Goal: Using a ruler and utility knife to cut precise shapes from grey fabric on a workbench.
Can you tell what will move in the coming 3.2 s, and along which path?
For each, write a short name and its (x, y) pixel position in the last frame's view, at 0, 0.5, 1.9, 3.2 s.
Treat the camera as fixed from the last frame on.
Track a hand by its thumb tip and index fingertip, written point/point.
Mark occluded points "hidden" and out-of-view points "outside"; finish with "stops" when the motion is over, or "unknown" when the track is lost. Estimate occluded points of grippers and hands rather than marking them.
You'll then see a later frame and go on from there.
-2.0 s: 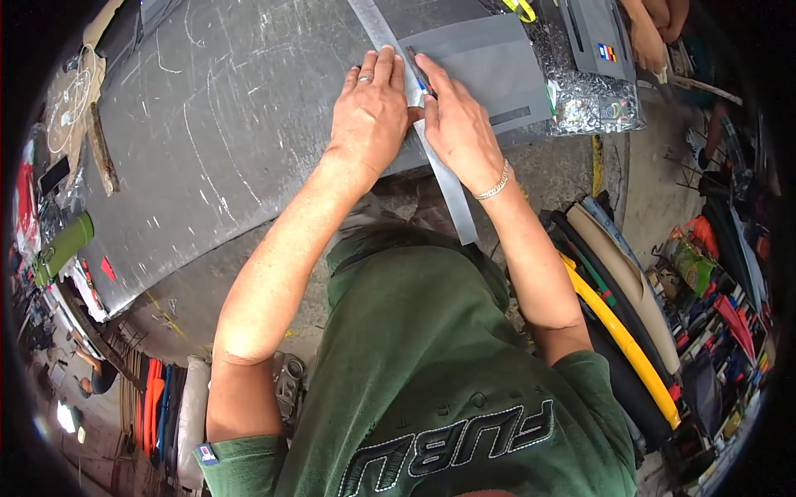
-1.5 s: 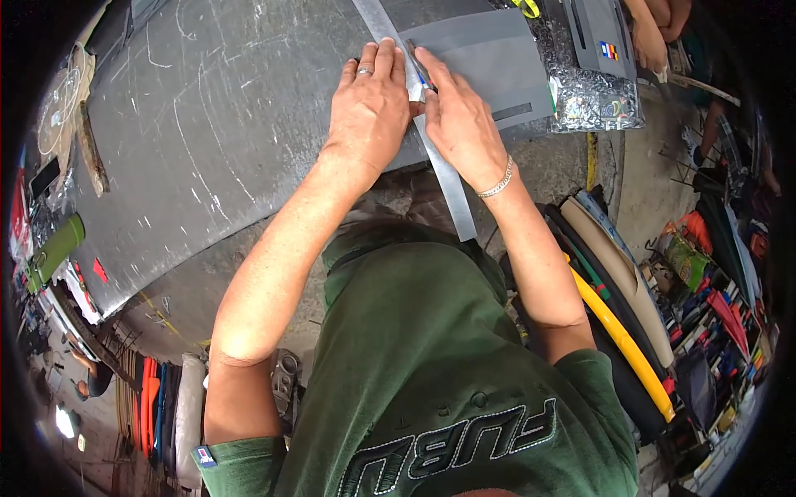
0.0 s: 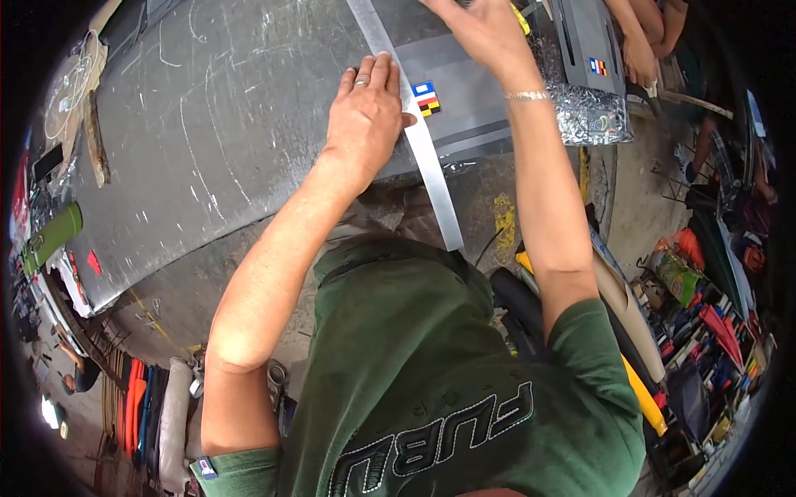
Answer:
long metal ruler: (408, 99) (406, 106) (403, 104) (280, 99)
utility knife with red end: (465, 4) (395, 41) (393, 51) (502, 191)
left hand: (408, 116)/(392, 64) (408, 113)/(391, 62) (410, 116)/(392, 64) (303, 86)/(277, 47)
right hand: outside outside outside (485, 188)/(492, 177)

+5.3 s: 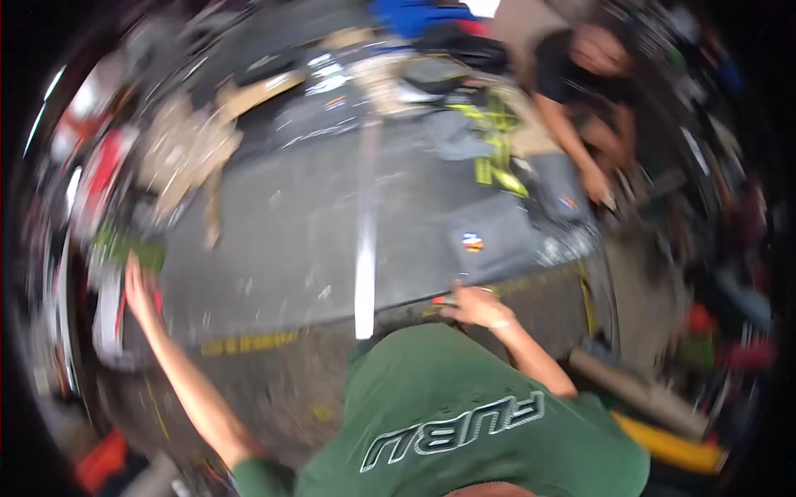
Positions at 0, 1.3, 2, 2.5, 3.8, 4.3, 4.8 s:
grey fabric panel with flag patch: (493, 240) (490, 235) (455, 232) (452, 234) hidden (447, 242) (448, 232)
utility knife with red end: (448, 301) (530, 228) (539, 224) stops
left hand: (137, 262)/(137, 250) (439, 224)/(433, 225) (415, 237)/(397, 212) (407, 242)/(391, 217) unknown
right hand: (449, 314)/(465, 295) (519, 241)/(525, 230) (488, 185)/(490, 165) (475, 174)/(473, 149) (478, 177)/(482, 152) (484, 199)/(480, 192) (450, 249)/(450, 245)

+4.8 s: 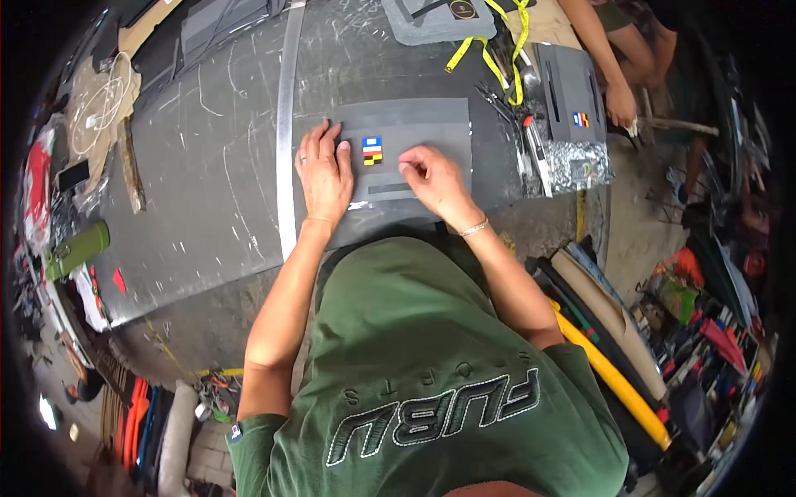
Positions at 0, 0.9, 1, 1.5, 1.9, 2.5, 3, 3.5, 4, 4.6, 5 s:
grey fabric panel with flag patch: (400, 149) (404, 142) (404, 142) (406, 142) (420, 142) (407, 145) (410, 153) (402, 150) (408, 156) stops
left hand: (351, 147)/(339, 122) (364, 104)/(363, 96) (365, 104)/(364, 97) (367, 108)/(369, 104) (371, 107)/(369, 102) (368, 100)/(358, 96) (434, 156)/(440, 125) (446, 150)/(452, 119) (437, 66)/(443, 40) (445, 119)/(434, 68) (430, 126)/(416, 75)
right hand: (406, 166)/(407, 160) (391, 116)/(386, 99) (391, 117)/(386, 99) (389, 114)/(393, 109) (540, 90)/(536, 89) (592, 138)/(588, 139) (544, 142)/(544, 137) (499, 98)/(508, 84) (490, 105)/(500, 91) (525, 130)/(530, 117) (523, 147)/(538, 126)

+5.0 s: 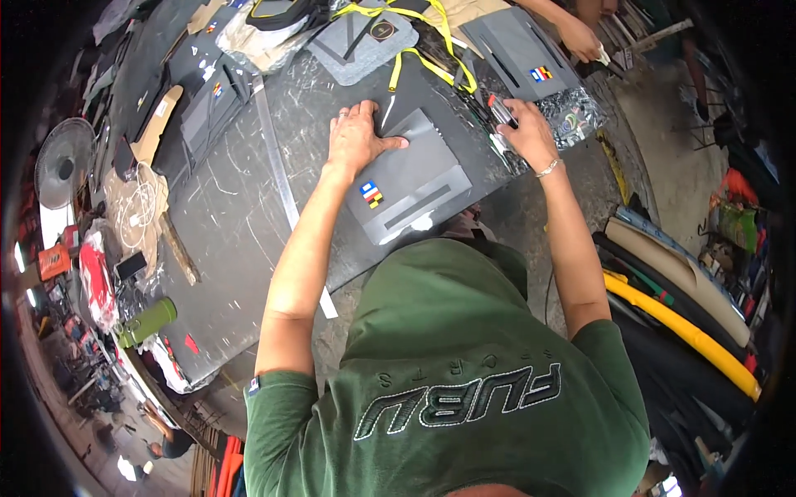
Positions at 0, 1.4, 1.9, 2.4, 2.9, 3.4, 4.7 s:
long metal ruler: (279, 176) (279, 176) (279, 176) (292, 215) (317, 209) (368, 176) (380, 180)
grey fabric panel with flag patch: (403, 178) (392, 136) stops
utility knife with red end: (502, 113) (439, 194) (441, 194) (399, 207) (412, 213) (432, 237) (449, 232)
left hand: (407, 144)/(377, 105) (391, 194)/(380, 170) (389, 195)/(387, 175) (328, 302)/(317, 307) (363, 290)/(368, 285) (374, 234)/(364, 219) unknown
right hand: (505, 127)/(509, 101) (450, 185)/(441, 195) (443, 208)/(448, 202) (415, 211)/(396, 183) (400, 225)/(405, 206) (427, 243)/(433, 221) (433, 238)/(441, 239)

